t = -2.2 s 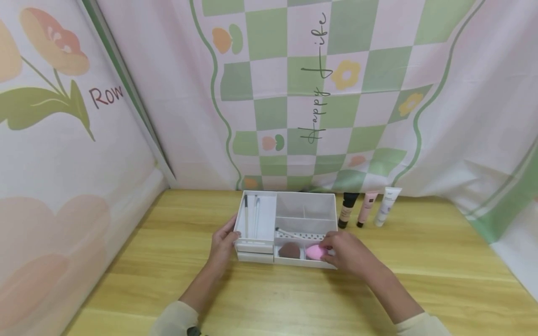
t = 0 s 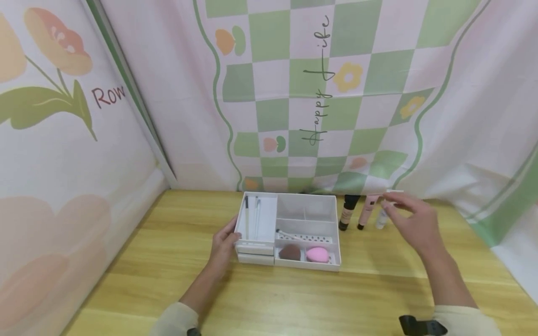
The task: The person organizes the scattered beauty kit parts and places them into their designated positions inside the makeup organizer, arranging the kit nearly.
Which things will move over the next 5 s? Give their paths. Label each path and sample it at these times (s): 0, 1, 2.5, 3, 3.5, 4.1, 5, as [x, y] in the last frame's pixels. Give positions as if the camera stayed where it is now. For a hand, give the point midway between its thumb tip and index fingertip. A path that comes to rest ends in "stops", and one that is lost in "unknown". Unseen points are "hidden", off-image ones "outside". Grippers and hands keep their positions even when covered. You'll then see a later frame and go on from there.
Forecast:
white cosmetic tube: [388, 208] [385, 209] [397, 183] [363, 180] [333, 179] [305, 191] [298, 206]
right hand: [395, 201] [397, 199] [407, 170] [374, 169] [343, 170] [317, 181] [308, 198]

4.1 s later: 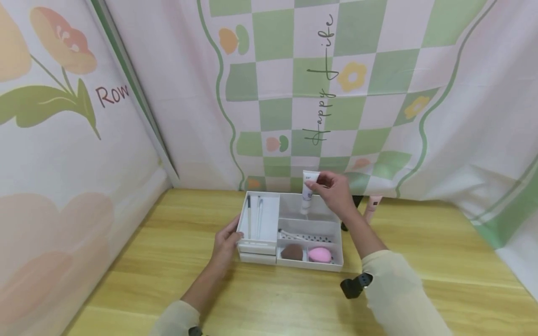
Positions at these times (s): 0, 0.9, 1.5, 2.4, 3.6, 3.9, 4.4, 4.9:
white cosmetic tube: [308, 191] [300, 205] stops
right hand: [320, 181] [310, 198] [307, 202] [313, 198] [377, 175] [391, 183] [389, 196] [384, 199]

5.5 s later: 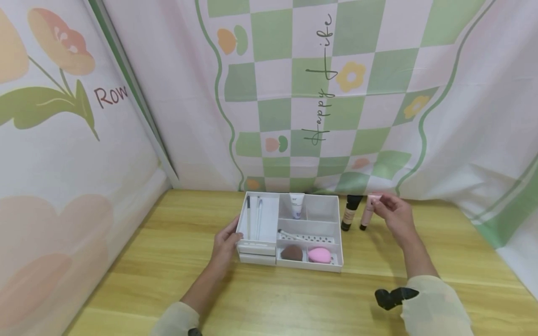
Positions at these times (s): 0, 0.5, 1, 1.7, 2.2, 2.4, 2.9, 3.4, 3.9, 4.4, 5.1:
pink cosmetic tube with black cap: [369, 212] [372, 203] [378, 189] [377, 175] [350, 181] [340, 183] [321, 197] [313, 206] stops
right hand: [384, 199] [387, 190] [396, 174] [395, 157] [364, 163] [352, 167] [335, 182] [327, 196] stops

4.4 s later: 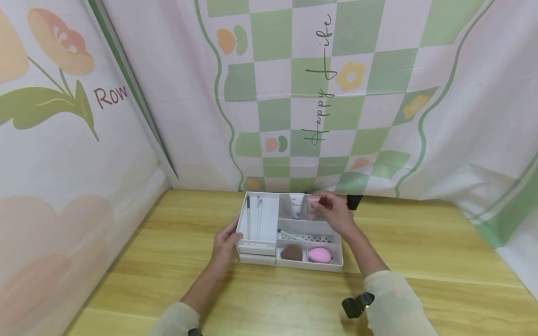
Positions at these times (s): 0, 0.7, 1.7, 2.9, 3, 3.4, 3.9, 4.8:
black and beige foundation tube: [354, 203] [354, 203] [354, 203] [354, 203] [354, 203] [350, 213] [350, 213] [351, 208]
right hand: [324, 201] [325, 200] [341, 191] [377, 194] [375, 195] [363, 200] [361, 201] [363, 196]

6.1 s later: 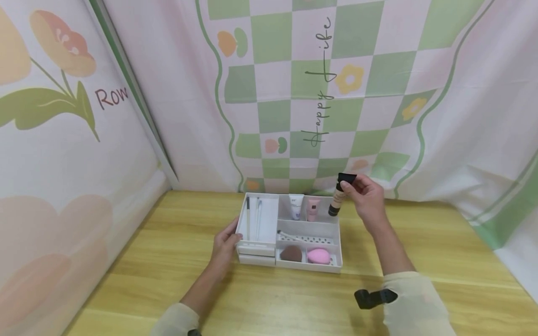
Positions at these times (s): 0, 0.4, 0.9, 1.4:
black and beige foundation tube: [340, 194] [334, 202] [334, 208] [333, 211]
right hand: [353, 182] [345, 190] [345, 196] [344, 202]

